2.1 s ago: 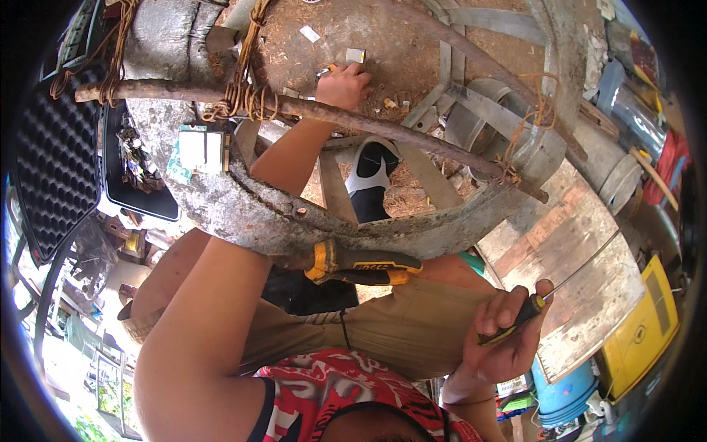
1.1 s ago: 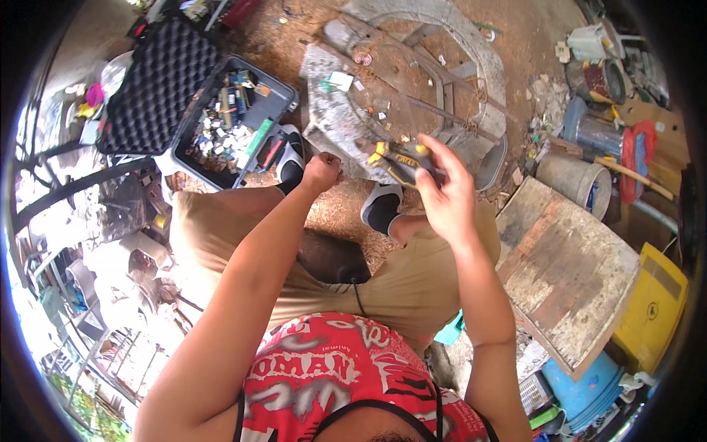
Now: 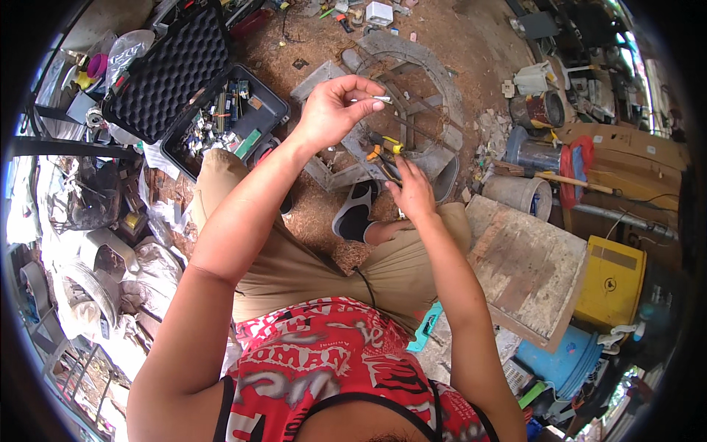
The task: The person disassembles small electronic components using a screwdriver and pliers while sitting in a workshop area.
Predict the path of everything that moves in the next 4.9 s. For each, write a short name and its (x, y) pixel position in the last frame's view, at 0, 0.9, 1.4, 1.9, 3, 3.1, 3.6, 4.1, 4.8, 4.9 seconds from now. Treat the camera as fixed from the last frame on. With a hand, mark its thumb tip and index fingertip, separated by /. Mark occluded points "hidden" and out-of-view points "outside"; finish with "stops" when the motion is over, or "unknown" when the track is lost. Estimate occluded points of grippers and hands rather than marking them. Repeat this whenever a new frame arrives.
orange and black pliers: (384, 162) (448, 159) (433, 154) (431, 151) (431, 160) (427, 160) (423, 129) (425, 123) (455, 102) (459, 100)
small green circuit board with metal cover: (382, 99) (388, 119) (390, 125) (398, 125) (394, 127) (389, 125) (398, 143) (389, 139) (370, 106) (363, 99)
left hand: (379, 103)/(378, 93) (376, 115)/(385, 109) (380, 123)/(389, 116) (385, 112)/(395, 102) (389, 125)/(395, 118) (388, 120)/(390, 115) (391, 146)/(390, 142) (388, 140)/(387, 137) (366, 102)/(365, 99) (359, 94)/(360, 93)
right hand: (389, 184)/(400, 155) (454, 185)/(455, 165) (447, 182)/(447, 163) (445, 178)/(450, 171) (442, 182)/(438, 177) (438, 179)/(435, 170) (406, 149)/(408, 143) (400, 142)/(399, 138) (441, 111)/(444, 124) (441, 109)/(443, 124)

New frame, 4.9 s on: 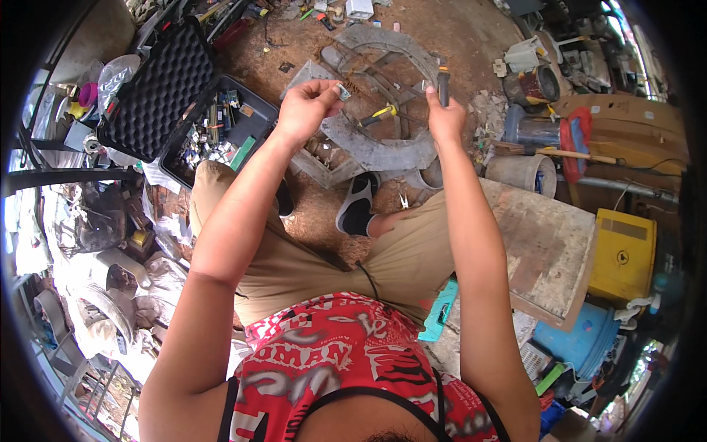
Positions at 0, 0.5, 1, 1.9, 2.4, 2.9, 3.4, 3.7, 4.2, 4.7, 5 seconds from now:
yellow and black screwdriver: (386, 110) (386, 110) (386, 110) (386, 110) (386, 110) (386, 110) (386, 110) (386, 110) (437, 95) (382, 108) (375, 107)
orange and black pliers: (443, 82) (420, 105) (423, 139) (426, 145) stops
small green circuit board with metal cover: (344, 93) (346, 94) (349, 98) (481, 146) hidden hidden hidden hidden hidden hidden hidden
small circuit board with silver shield: (334, 91) (334, 91) (334, 91) (334, 91) (334, 91) (335, 90) (336, 90) (310, 85) (321, 84) (309, 79) (312, 79)
left hand: (339, 88)/(340, 87) (341, 91)/(342, 91) (342, 96)/(342, 92) (335, 116)/(329, 108) (321, 91)/(316, 84) (322, 94)/(322, 81) (327, 96)/(321, 90) (309, 87)/(309, 80) (319, 82)/(316, 74) (309, 77)/(306, 71) (311, 78)/(308, 71)
right hand: (426, 93)/(430, 108) (409, 114)/(413, 125) (407, 148)/(421, 148) (481, 151)/(480, 146) (474, 190)/(474, 187) (478, 182)/(476, 175) (475, 161)/(473, 152) (381, 119)/(394, 108) (439, 89)/(447, 88) (376, 110)/(389, 99) (368, 109)/(381, 97)

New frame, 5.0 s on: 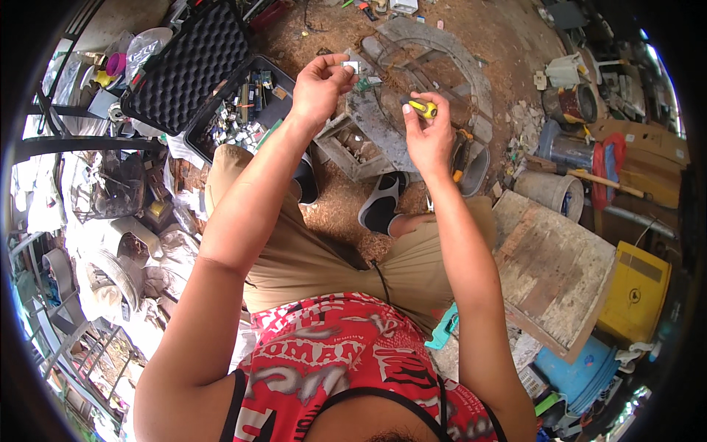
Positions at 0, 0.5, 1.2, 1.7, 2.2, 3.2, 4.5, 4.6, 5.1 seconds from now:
yellow and black screwdriver: (414, 105) (430, 115) (469, 136) (464, 135) (465, 134) (462, 136) (438, 130) (432, 127) (423, 124)
small circuit board with silver shield: (350, 67) (359, 70) (379, 95) (382, 96) (382, 95) (375, 89) (379, 134) stops
left hand: (349, 66)/(347, 59) (358, 72)/(358, 60) (384, 101)/(387, 90) (384, 103)/(386, 93) (383, 99)/(385, 91) (380, 90)/(390, 86) (375, 137)/(372, 130) stops
right hand: (407, 106)/(422, 95) (432, 121)/(449, 111) (480, 143)/(499, 129) (474, 141)/(495, 126) (474, 141)/(495, 125) (472, 142)/(493, 127) (434, 137)/(456, 109) (428, 134)/(445, 106) (423, 133)/(430, 101)

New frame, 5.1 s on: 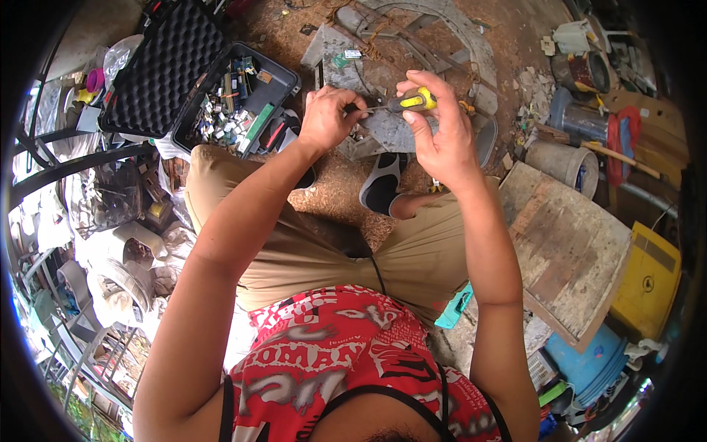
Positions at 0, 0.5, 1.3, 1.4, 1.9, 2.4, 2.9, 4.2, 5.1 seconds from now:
yellow and black screwdriver: (402, 104) (406, 95) (390, 91) (389, 88) (388, 91) (385, 90) (392, 91) (430, 143) (439, 156)
orange and black pliers: (467, 109) (467, 109) (467, 109) (467, 109) (467, 109) (491, 91) (528, 90) (448, 118) (448, 118)
small circuit board with silver shield: (366, 113) (366, 111) hidden hidden hidden hidden hidden hidden (375, 84)
left hand: (364, 116)/(360, 109) (364, 115)/(360, 108) (369, 114)/(362, 106) (369, 113)/(361, 105) (369, 111)/(361, 107) (368, 111)/(361, 107) (371, 111)/(361, 106) (375, 113)/(371, 107) (378, 91)/(379, 76)
right hand: (409, 112)/(412, 74) (419, 107)/(413, 69) (406, 103)/(382, 61) (403, 101)/(380, 56) (464, 117)/(501, 101) (483, 135)/(511, 94) (463, 133)/(514, 72) (466, 166)/(473, 110) (443, 176)/(445, 150)

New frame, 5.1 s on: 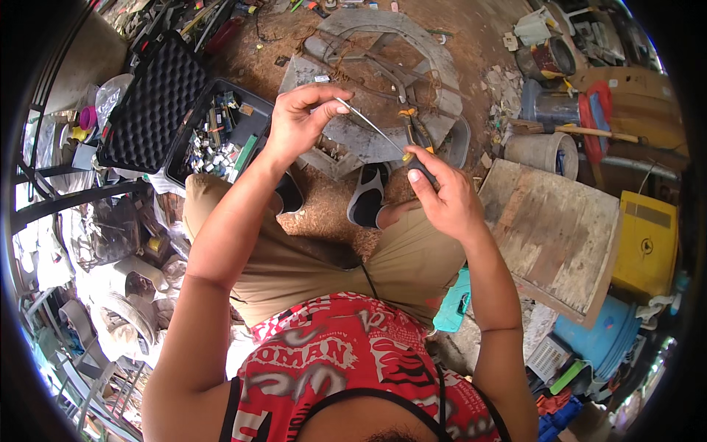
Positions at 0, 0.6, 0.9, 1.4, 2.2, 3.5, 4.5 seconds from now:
yellow and black screwdriver: (407, 157) (401, 158) (416, 152) (409, 146) (395, 147) (395, 143) (395, 129)
small circuit board with silver shield: (342, 102) (345, 103) (343, 101) (345, 92) (345, 99) (336, 87) (374, 129)
left hand: (346, 107)/(345, 95) (344, 105)/(344, 94) (343, 104)/(352, 97) (344, 95)/(354, 84) (336, 88)/(351, 86) (344, 96)/(343, 73) (373, 148)/(382, 131)
right hand: (412, 173)/(412, 151) (406, 172)/(403, 151) (423, 166)/(419, 139) (415, 162)/(413, 132) (398, 153)/(391, 142) (401, 150)/(404, 134) (377, 138)/(381, 129)

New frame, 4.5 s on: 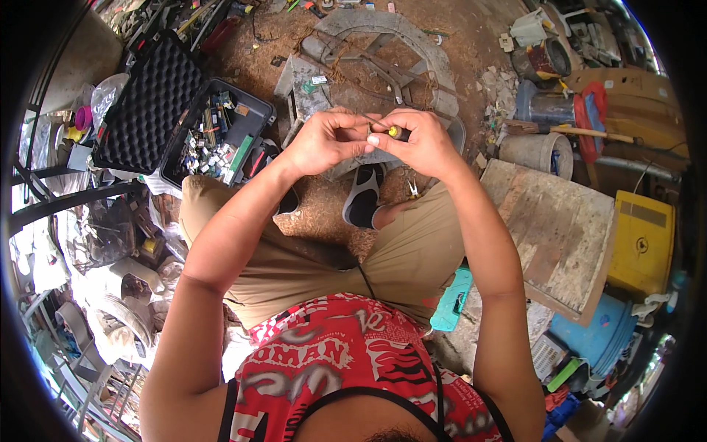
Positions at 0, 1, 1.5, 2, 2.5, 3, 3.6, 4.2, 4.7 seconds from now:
yellow and black screwdriver: (391, 130) (379, 123) (398, 130) (386, 127) (377, 134) (467, 137) (444, 102) (430, 118) hidden
orange and black pliers: (411, 124) (411, 124) (411, 124) (411, 124) (411, 124) (411, 124) (411, 124) (402, 123) (402, 139)
small circuit board with silver shield: (370, 130) (365, 132) (353, 106) (358, 114) (361, 126) (338, 94) (341, 97) (349, 96) (351, 92)
left hand: (369, 149)/(378, 132) (358, 140)/(370, 130) (353, 112)/(361, 100) (357, 119)/(367, 119) (363, 127)/(368, 121) (338, 94)/(340, 83) (340, 97)/(343, 84) (340, 97)/(350, 84) (345, 88)/(352, 77)
right hand: (374, 140)/(378, 130) (371, 132)/(376, 129) (370, 125)/(379, 106) (369, 123)/(373, 114) (367, 128)/(372, 125) (466, 146)/(462, 130) (446, 111)/(448, 98) (405, 149)/(419, 133) (419, 165)/(407, 148)

